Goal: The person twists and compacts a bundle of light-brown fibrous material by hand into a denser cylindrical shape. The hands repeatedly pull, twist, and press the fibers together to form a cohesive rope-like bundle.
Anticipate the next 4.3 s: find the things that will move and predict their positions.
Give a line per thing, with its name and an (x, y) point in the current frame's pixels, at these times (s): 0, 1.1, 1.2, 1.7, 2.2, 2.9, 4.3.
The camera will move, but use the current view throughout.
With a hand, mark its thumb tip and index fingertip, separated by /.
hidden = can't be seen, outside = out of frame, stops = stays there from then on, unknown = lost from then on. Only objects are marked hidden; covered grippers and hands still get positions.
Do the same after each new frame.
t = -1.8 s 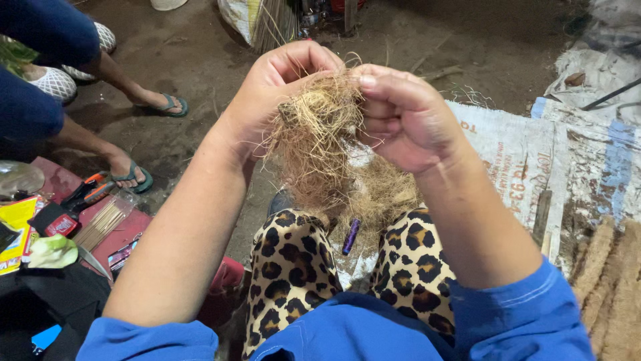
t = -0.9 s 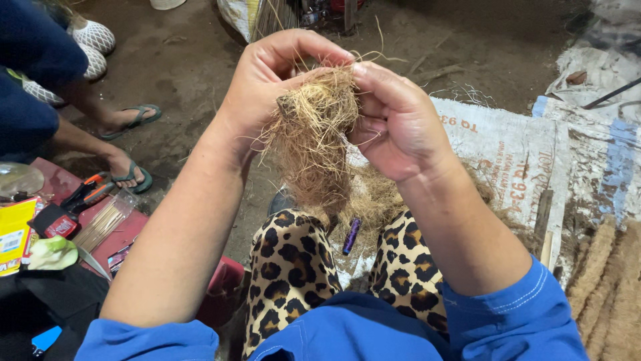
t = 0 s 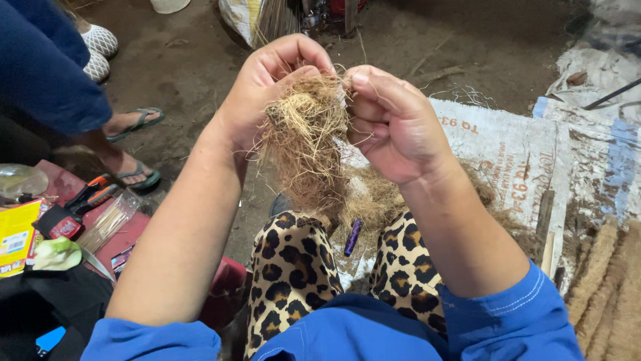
left hand: (317, 73)/(325, 71) (333, 75)/(327, 73) (326, 56)/(319, 56) (326, 96)/(319, 77) (306, 82)/(309, 79) (325, 89)/(315, 81) (332, 99)/(320, 97)
right hand: (363, 79)/(356, 87) (361, 69)/(353, 76) (361, 67)/(358, 75) (363, 65)/(364, 73) (357, 75)/(352, 79) (350, 76)/(344, 76) (351, 68)/(353, 66)

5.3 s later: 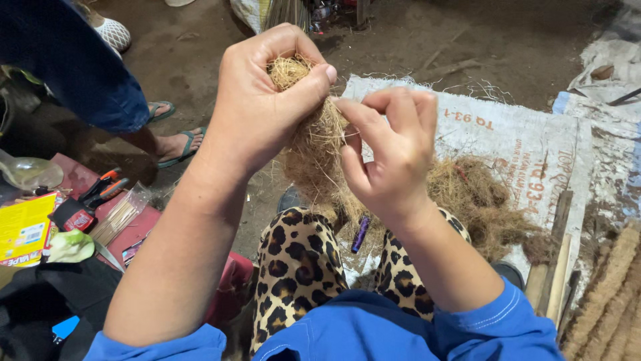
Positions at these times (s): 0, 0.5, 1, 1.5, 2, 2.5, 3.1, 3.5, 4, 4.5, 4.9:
left hand: (328, 73)/(319, 79) (329, 68)/(318, 76) (336, 76)/(322, 81) (332, 71)/(318, 78) (337, 75)/(328, 81) (339, 83)/(332, 93) (335, 82)/(338, 83) (341, 87)/(338, 89) (340, 83)/(339, 87) (343, 78)/(343, 81) (347, 79)/(339, 78)
right hand: (355, 135)/(342, 103) (419, 106)/(425, 76) (360, 76)/(346, 65) (356, 76)/(361, 76) (361, 71)/(363, 66) (360, 78)/(358, 72) (365, 83)/(384, 61) (368, 72)/(406, 64) (366, 73)/(368, 74) (354, 85)/(363, 83) (369, 79)/(371, 79)

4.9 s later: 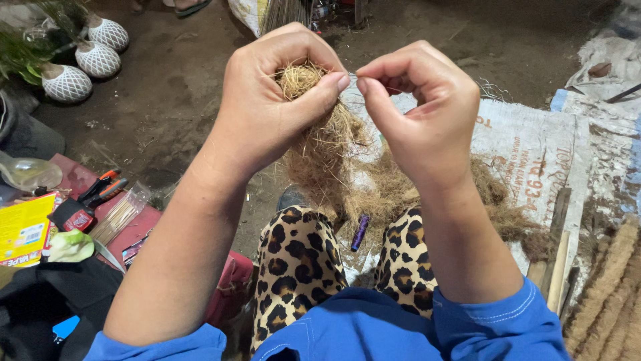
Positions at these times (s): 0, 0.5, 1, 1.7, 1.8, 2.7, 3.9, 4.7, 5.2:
light-brown coconut fiber bundle on a stick: (319, 135) (318, 135) (321, 135) (323, 135) (323, 133) (324, 121) (331, 110) (344, 120) (343, 116)
left hand: (342, 79)/(334, 78) (339, 76)/(328, 77) (342, 77)/(345, 63) (345, 76)/(342, 69) (344, 73)/(339, 69) (326, 45)/(317, 48) (328, 11)/(321, 18) (334, 21)/(327, 23) (329, 13)/(328, 27)
right hand: (365, 78)/(366, 78) (370, 77)/(360, 75) (367, 69)/(356, 70) (370, 70)/(359, 71) (367, 72)/(356, 73) (349, 155)/(356, 154) (360, 127)/(357, 132) (365, 101)/(375, 72) (410, 79)/(382, 62)

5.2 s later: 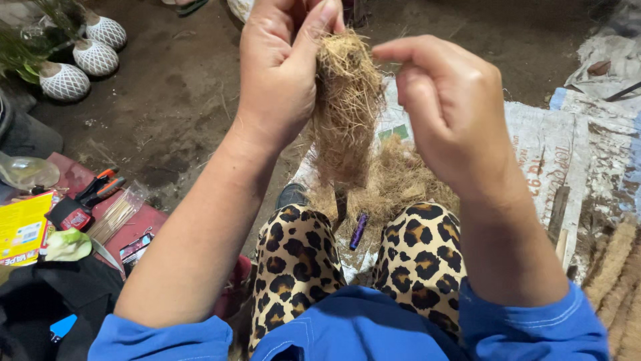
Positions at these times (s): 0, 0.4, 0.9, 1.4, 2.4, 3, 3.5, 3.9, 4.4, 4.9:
light-brown coconut fiber bundle on a stick: (346, 110) (347, 113) (344, 123) (319, 120) (309, 147) (304, 146) (313, 136) (312, 133) stops
left hand: (332, 6)/(330, 20) (337, 12)/(333, 16) (324, 24)/(317, 44) (293, 13)/(284, 21) (278, 53)/(273, 57) (268, 56)/(261, 63) (280, 41)/(272, 52) (283, 43)/(272, 52) (279, 30)/(265, 36) (299, 87)/(273, 85)
right hand: (413, 72)/(385, 54) (395, 63)/(407, 77) (361, 80)/(405, 109) (326, 79)/(369, 109) (364, 49)/(369, 44) (329, 101)/(321, 86) (352, 86)/(354, 86) (321, 73)/(317, 69) (306, 68)/(303, 64) (309, 67)/(307, 68)

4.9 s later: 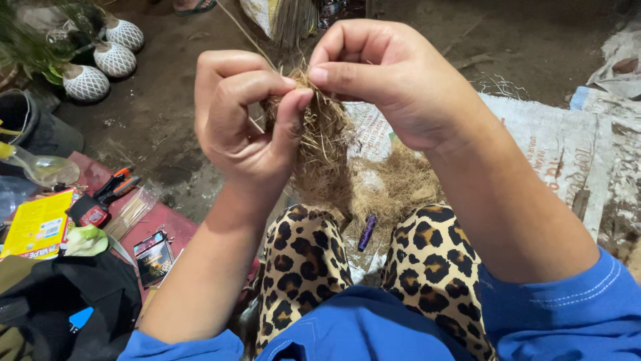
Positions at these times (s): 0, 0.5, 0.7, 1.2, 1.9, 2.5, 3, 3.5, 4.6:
light-brown coconut fiber bundle on a stick: (320, 135) (316, 133) (318, 132) (326, 118) (345, 102) (339, 105) (333, 109) (340, 110) (333, 117)
left hand: (310, 93)/(284, 92) (303, 97)/(276, 73) (304, 93)/(271, 73) (304, 70)/(288, 56) (315, 104)/(335, 97) (311, 106)/(305, 102) (292, 64)/(299, 77) (303, 115)/(310, 82) (310, 108)/(314, 107)
right hand: (320, 74)/(318, 74) (327, 89)/(327, 81) (329, 88)/(328, 79) (333, 87)/(336, 80) (351, 66)/(354, 59) (343, 74)/(349, 65) (357, 68)/(371, 71) (359, 60)/(368, 60) (344, 70)/(353, 65)

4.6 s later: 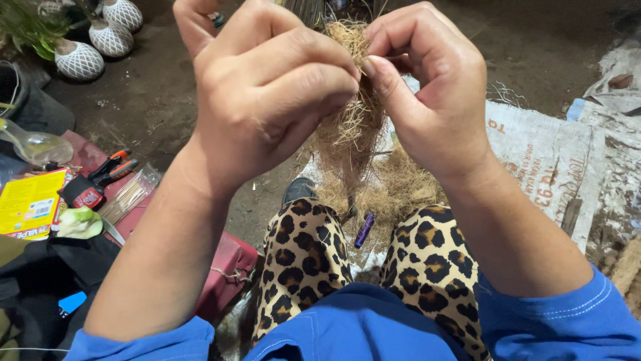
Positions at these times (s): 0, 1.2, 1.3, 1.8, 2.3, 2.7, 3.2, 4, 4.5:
left hand: (332, 97)/(337, 96) (348, 62)/(343, 68) (351, 61)/(344, 68) (350, 63)/(355, 55) (370, 70)/(353, 68) (371, 53)/(365, 63) (369, 59)/(365, 67) (371, 59)/(364, 65) (372, 56)/(360, 58)
right hand: (367, 60)/(377, 56) (368, 66)/(377, 78) (366, 66)/(378, 80) (363, 94)/(362, 99) (381, 76)/(397, 100) (388, 72)/(410, 93) (385, 66)/(394, 80) (372, 102)/(389, 118) (400, 81)/(419, 100)

